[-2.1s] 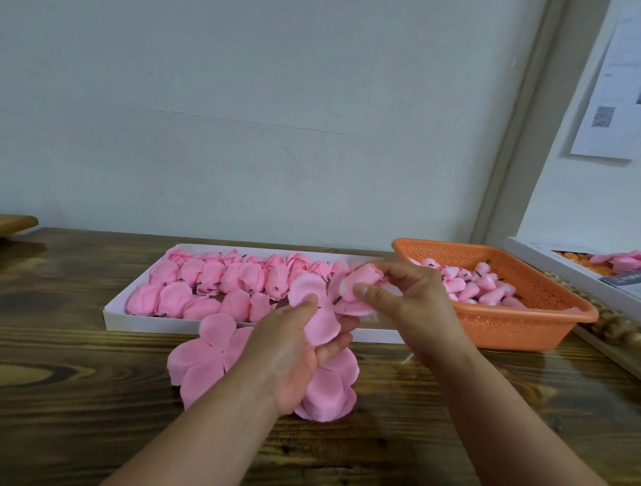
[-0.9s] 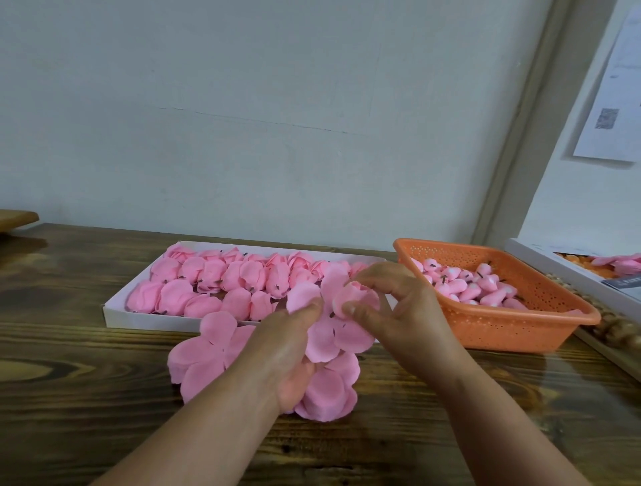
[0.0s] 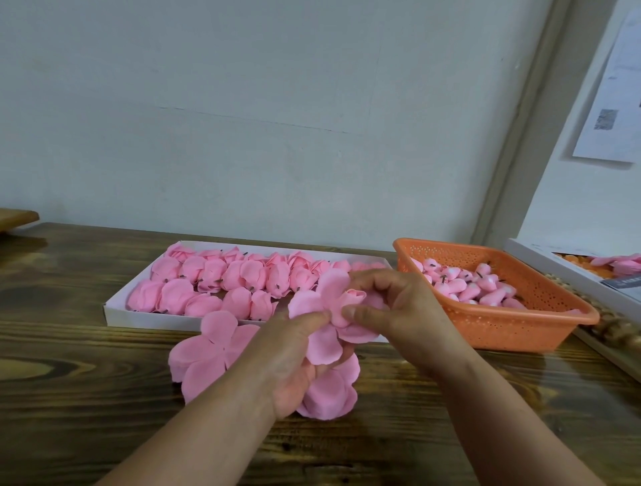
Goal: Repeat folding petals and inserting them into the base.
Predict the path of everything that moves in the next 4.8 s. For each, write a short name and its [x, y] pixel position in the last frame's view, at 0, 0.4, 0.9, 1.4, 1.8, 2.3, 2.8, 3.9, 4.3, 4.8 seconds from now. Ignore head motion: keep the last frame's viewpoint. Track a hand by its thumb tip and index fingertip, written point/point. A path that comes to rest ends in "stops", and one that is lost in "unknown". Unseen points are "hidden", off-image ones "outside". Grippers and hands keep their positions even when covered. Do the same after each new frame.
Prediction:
pink five-lobed petal sheet: [329, 323] [333, 325] [341, 331] [338, 340] [339, 340] [342, 347] [343, 347] [330, 379] [330, 373] [325, 381]
pink rosebud core: [348, 304] [349, 299] [350, 301] [347, 302] [348, 301] [354, 306] [352, 307] [341, 343] [345, 335] [345, 335]
left hand: [335, 311]/[338, 291] [337, 309]/[348, 300] [338, 316]/[350, 314] [334, 320]/[340, 310] [352, 321]/[348, 308] [349, 327]/[352, 320] [350, 325]/[356, 324] [322, 336]/[330, 351] [324, 304]/[340, 342] [337, 335]/[347, 365]
right hand: [341, 310]/[342, 294] [338, 311]/[337, 284] [344, 317]/[339, 304] [335, 314]/[335, 304] [343, 313]/[358, 314] [340, 332]/[340, 314] [365, 310]/[355, 310] [340, 353]/[329, 334] [345, 344]/[341, 332] [344, 349]/[342, 322]

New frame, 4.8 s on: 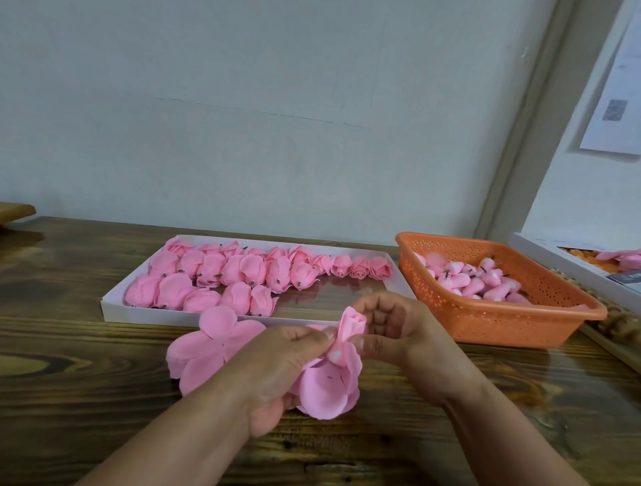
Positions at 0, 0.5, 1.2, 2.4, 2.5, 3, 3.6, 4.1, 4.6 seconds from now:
pink five-lobed petal sheet: [327, 379] [321, 386] [316, 362] [312, 362] [311, 362] [313, 363] [312, 360] stops
pink rosebud core: [348, 332] [345, 338] [340, 325] [336, 319] [334, 319] [335, 318] [333, 320] stops
left hand: [339, 331]/[349, 363] [336, 338]/[344, 370] [324, 333]/[341, 356] [338, 332]/[341, 340] [337, 326]/[339, 336] [329, 317]/[329, 336] [330, 325]/[334, 334] [321, 324]/[327, 333] [343, 323]/[339, 351]
right hand: [346, 346]/[344, 318] [341, 350]/[336, 333] [337, 333]/[340, 316] [336, 332]/[325, 325] [335, 333]/[324, 327] [336, 329]/[330, 327] [344, 325]/[339, 336] [340, 319]/[331, 322] [334, 329]/[329, 334]

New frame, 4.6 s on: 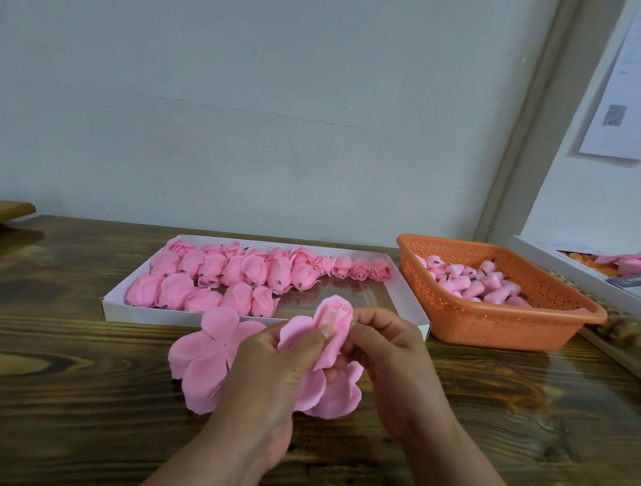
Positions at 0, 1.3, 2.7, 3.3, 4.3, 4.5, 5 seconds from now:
pink five-lobed petal sheet: [311, 361] [309, 360] [323, 378] [314, 392] [291, 357] [284, 356] [296, 319]
pink rosebud core: [334, 323] [330, 318] [334, 355] [331, 361] [319, 353] [315, 350] [336, 306]
left hand: [348, 325]/[342, 352] [333, 324]/[338, 332] [337, 349]/[350, 370] [331, 358]/[351, 378] [293, 350]/[306, 352] [277, 336]/[301, 345] [316, 320]/[318, 315]
right hand: [337, 330]/[333, 335] [328, 321]/[323, 315] [336, 343]/[340, 343] [319, 359]/[319, 353] [333, 336]/[336, 340] [326, 337]/[322, 342] [346, 294]/[342, 295]

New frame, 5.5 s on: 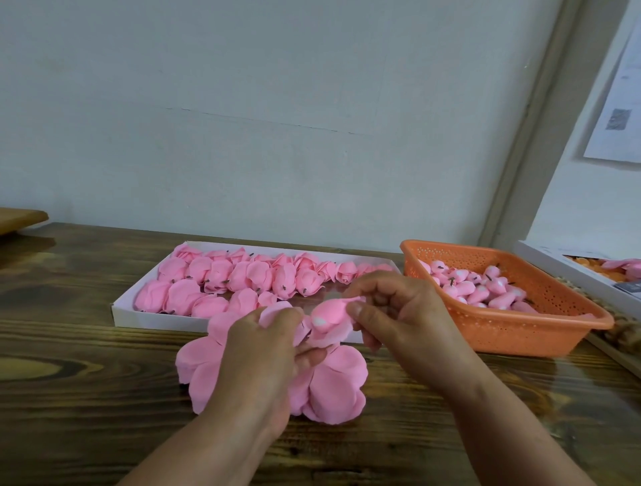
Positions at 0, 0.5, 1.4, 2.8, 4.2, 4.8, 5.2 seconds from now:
pink five-lobed petal sheet: [298, 325] [321, 325] [328, 364] [326, 364] [326, 371] [336, 348] [330, 359]
pink rosebud core: [332, 314] [340, 319] [336, 346] [337, 344] [332, 353] [344, 326] [338, 339]
left hand: [303, 312]/[306, 311] [305, 328]/[324, 321] [330, 327]/[342, 358] [333, 358]/[341, 334] [340, 331]/[354, 350] [336, 364]/[349, 350] [330, 370]/[341, 365]
right hand: [347, 306]/[341, 303] [350, 308]/[345, 311] [334, 335]/[311, 309] [334, 327]/[338, 333] [329, 340]/[329, 338] [348, 325]/[353, 322] [343, 342]/[336, 341]

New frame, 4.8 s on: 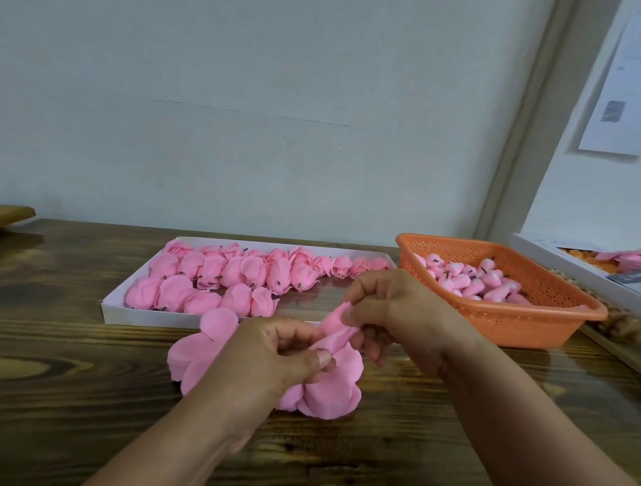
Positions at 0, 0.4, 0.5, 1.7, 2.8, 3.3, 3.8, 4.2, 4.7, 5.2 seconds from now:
pink five-lobed petal sheet: [330, 343] [325, 354] [325, 356] [329, 343] [333, 340] [345, 350] [347, 332] stops
pink rosebud core: [339, 321] [333, 334] [332, 334] [337, 318] [342, 315] [344, 325] [347, 304] stops
left hand: [331, 359]/[344, 345] [324, 365]/[335, 360] [324, 371]/[336, 361] [325, 365]/[346, 356] [341, 379]/[345, 357] [349, 383]/[360, 361] [351, 357]/[338, 311] [343, 364]/[351, 329] [340, 346]/[341, 318] [352, 361]/[357, 331]
right hand: [342, 320]/[347, 316] [337, 337]/[330, 336] [332, 334]/[329, 335] [355, 345]/[340, 336] [366, 343]/[356, 311] [342, 363]/[359, 360] [351, 333]/[364, 334] [353, 325]/[361, 328] [381, 336]/[355, 315] [381, 356]/[364, 316]

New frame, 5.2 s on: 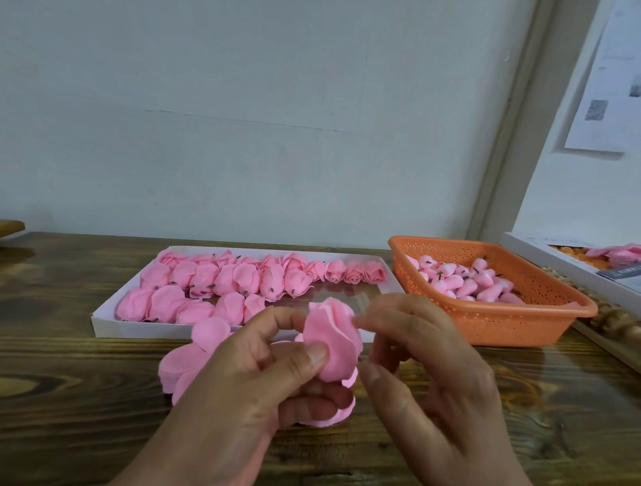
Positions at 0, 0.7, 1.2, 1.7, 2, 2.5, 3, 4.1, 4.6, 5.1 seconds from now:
pink five-lobed petal sheet: [334, 343] [321, 343] [326, 340] [324, 341] [318, 334] [324, 333] [329, 338] [324, 337] [332, 345] [338, 349]
left hand: [338, 368]/[344, 338] [321, 437]/[350, 359] [321, 435]/[339, 360] [357, 395]/[345, 338] [334, 396]/[338, 342] [325, 344]/[322, 328] [366, 357]/[328, 332] [320, 353]/[331, 327] [348, 347]/[343, 342] [338, 368]/[346, 351]
right hand: [366, 362]/[350, 322] [387, 375]/[364, 298] [355, 374]/[340, 356] [311, 364]/[327, 343] [315, 347]/[313, 353] [309, 348]/[320, 356] [324, 338]/[326, 352] [376, 338]/[372, 326] [339, 358]/[336, 308] [347, 351]/[359, 370]

